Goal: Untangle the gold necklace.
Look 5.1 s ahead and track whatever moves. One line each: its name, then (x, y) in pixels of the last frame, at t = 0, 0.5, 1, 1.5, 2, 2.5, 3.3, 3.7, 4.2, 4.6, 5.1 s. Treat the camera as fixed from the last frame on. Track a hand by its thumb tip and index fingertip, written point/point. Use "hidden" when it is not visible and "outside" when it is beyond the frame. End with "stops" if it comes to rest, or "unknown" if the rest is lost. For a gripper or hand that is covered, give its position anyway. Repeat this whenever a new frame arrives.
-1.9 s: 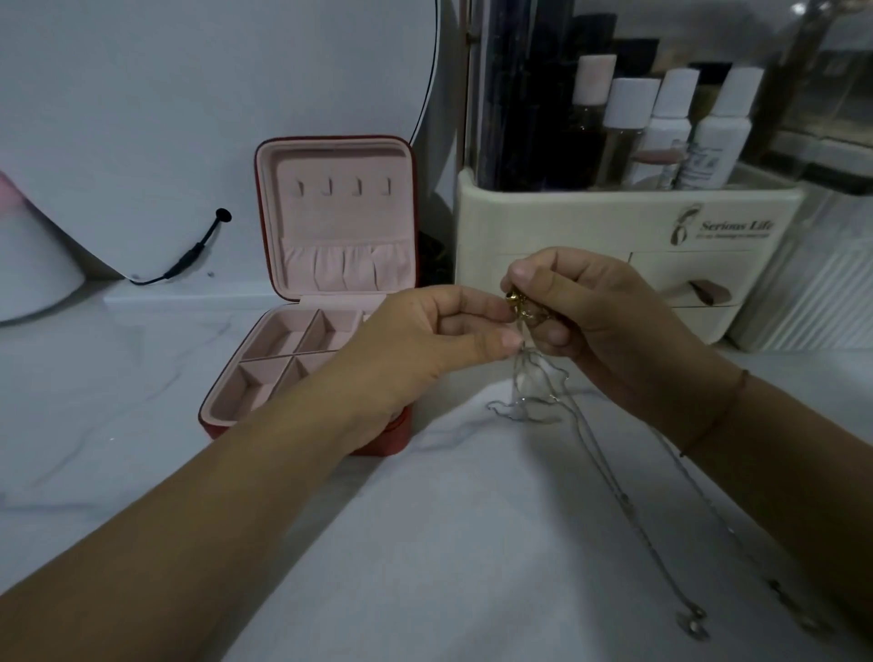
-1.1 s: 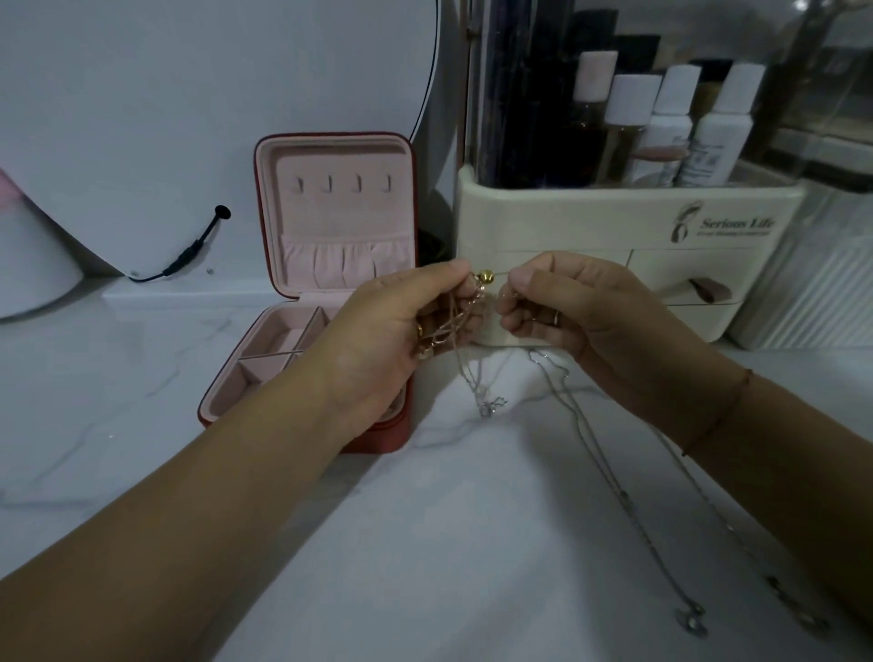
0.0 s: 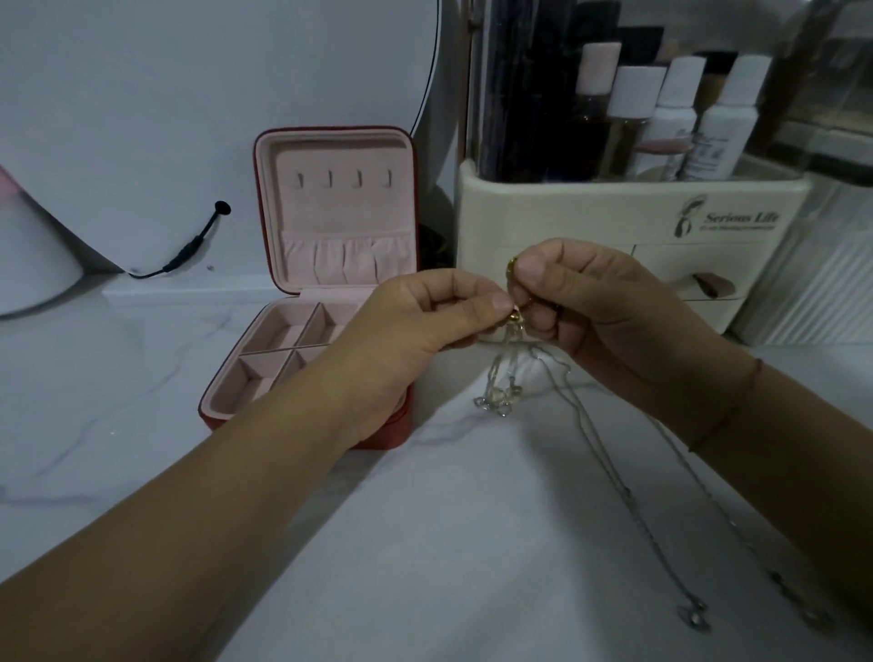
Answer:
tangled gold and silver necklaces: (509, 347) (524, 356) (488, 349) (488, 342) (496, 346) (466, 352) (486, 350) (491, 360) (487, 353) (493, 355) (500, 359)
left hand: (508, 308)/(511, 305) (526, 330)/(525, 320) (483, 276)/(486, 297) (483, 290)/(498, 283) (498, 321)/(511, 298) (477, 271)/(493, 292) (463, 269)/(474, 298) (496, 318)/(497, 299) (489, 292)/(501, 308) (484, 292)/(494, 308) (501, 307)/(506, 303)
right hand: (507, 268)/(520, 291) (517, 279)/(513, 293) (492, 294)/(485, 340) (534, 262)/(529, 280) (523, 265)/(521, 293) (484, 315)/(466, 324) (506, 332)/(493, 339) (506, 298)/(482, 324) (509, 283)/(515, 320) (506, 295)/(498, 313) (511, 283)/(529, 324)

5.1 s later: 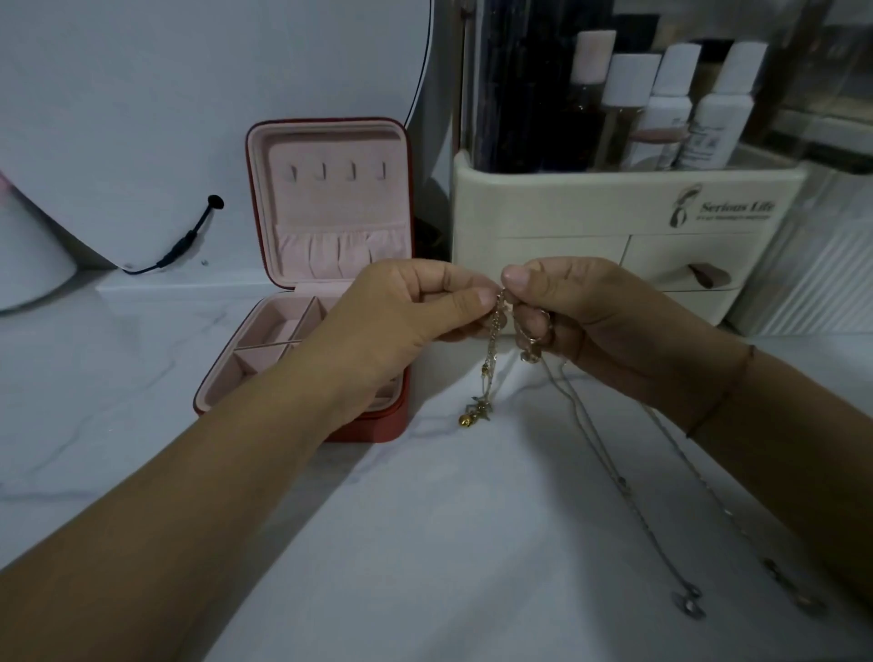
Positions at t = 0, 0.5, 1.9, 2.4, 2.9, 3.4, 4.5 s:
tangled gold and silver necklaces: (495, 351) (491, 350) (489, 345) (482, 318) (452, 304) (490, 340) (490, 357)
left hand: (496, 299)/(501, 295) (486, 293)/(504, 306) (466, 252)/(467, 278) (417, 218)/(410, 250) (345, 182)/(342, 213) (439, 258)/(440, 280) (497, 310)/(507, 319)
right hand: (506, 274)/(524, 316) (504, 294)/(523, 320) (498, 296)/(477, 306) (539, 232)/(564, 272) (520, 249)/(538, 283) (522, 265)/(496, 274) (512, 269)/(489, 277)

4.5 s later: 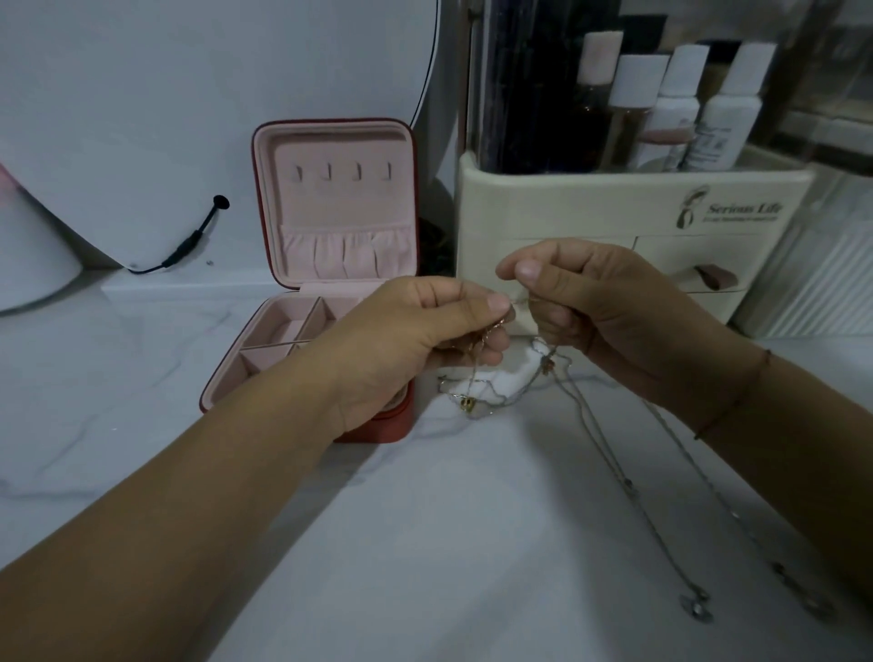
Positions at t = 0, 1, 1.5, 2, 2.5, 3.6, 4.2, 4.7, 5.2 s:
tangled gold and silver necklaces: (496, 358) (502, 349) (502, 350) (500, 319) (489, 333) (496, 347) (498, 358) (490, 358) (500, 357)
left hand: (504, 311)/(514, 320) (473, 294)/(494, 302) (504, 340)/(500, 349) (450, 253)/(459, 278) (449, 269)/(456, 258) (483, 261)/(496, 260) (500, 273)/(506, 278) (479, 279)/(485, 289) (475, 264)/(485, 294)
right hand: (518, 270)/(496, 278) (516, 281)/(510, 281) (530, 252)/(527, 257) (550, 237)/(547, 256) (551, 244)/(555, 257) (512, 283)/(515, 295) (498, 305)/(505, 326) (503, 290)/(501, 311) (504, 283)/(490, 296)

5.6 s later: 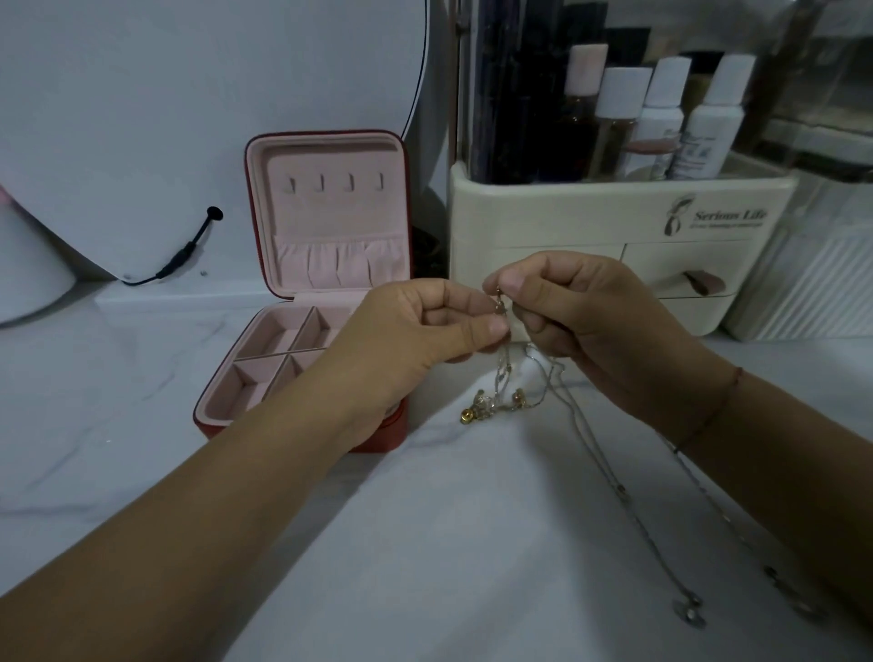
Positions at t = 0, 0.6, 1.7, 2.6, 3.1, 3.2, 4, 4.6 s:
tangled gold and silver necklaces: (502, 366) (486, 363) (487, 362) (481, 356) (478, 356) (487, 354) (500, 311) (498, 312)
left hand: (505, 330)/(501, 317) (468, 285)/(486, 297) (464, 283)/(476, 293) (444, 267)/(427, 298) (435, 259)/(415, 292) (436, 258)/(438, 289) (508, 360)/(510, 346) (504, 355)/(507, 363)
right hand: (505, 280)/(487, 294) (504, 297)/(478, 312) (495, 304)/(490, 312) (498, 303)/(478, 304) (502, 302)/(502, 312) (511, 272)/(527, 305) (579, 207)/(576, 232) (570, 206)/(548, 208)

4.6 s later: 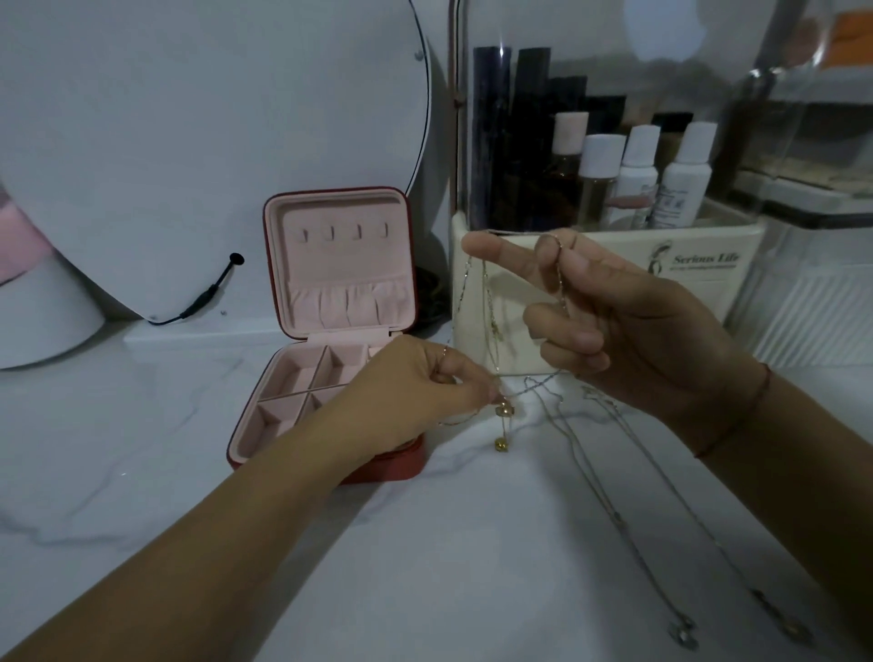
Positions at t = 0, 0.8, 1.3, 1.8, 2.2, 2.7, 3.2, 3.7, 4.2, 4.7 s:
tangled gold and silver necklaces: (496, 352) (466, 360) (479, 368) (465, 365) (489, 383) (494, 384) (506, 377) (477, 382) (465, 357) (459, 428)
left hand: (504, 389)/(506, 397) (426, 277)/(442, 292) (431, 291)/(425, 313) (425, 302)/(416, 325) (463, 343)/(441, 349) (484, 361)/(469, 339) (518, 365)/(515, 372) (405, 249)/(427, 271) (296, 192)/(328, 182) (313, 283)/(350, 244)
right hand: (554, 263)/(535, 266) (479, 387)/(461, 384) (486, 344)/(501, 388) (482, 399)/(479, 366) (503, 336)/(487, 311) (526, 313)/(509, 282) (535, 299)/(519, 270) (499, 361)/(490, 356) (493, 344)/(503, 416) (501, 376)/(493, 402)

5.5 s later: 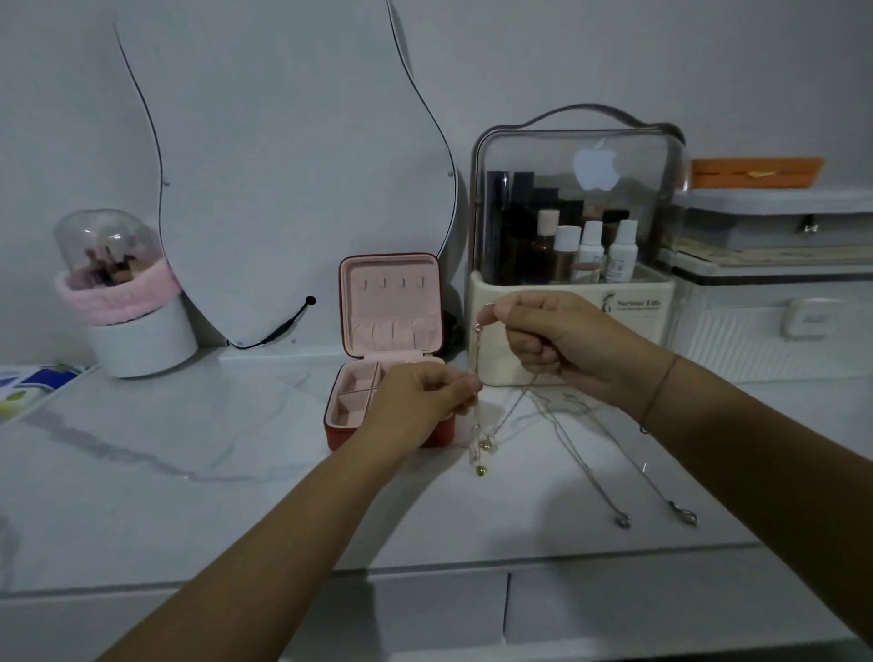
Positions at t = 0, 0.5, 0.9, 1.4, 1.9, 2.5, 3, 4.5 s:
tangled gold and silver necklaces: (482, 412) (494, 404) (511, 375) (503, 384) (494, 405) (491, 431) (498, 441) (502, 420)
left hand: (476, 381)/(480, 390) (476, 310)/(482, 322) (483, 249)/(499, 260) (432, 273)/(447, 277) (448, 356)/(454, 371) (499, 380)/(503, 375) (494, 393)/(499, 401) (443, 385)/(459, 396)
right hand: (496, 309)/(476, 322) (499, 375)/(499, 391) (496, 398)/(500, 410) (492, 404)/(488, 417) (512, 364)/(511, 383) (486, 347)/(499, 369) (485, 363)/(488, 383) (519, 350)/(516, 364)

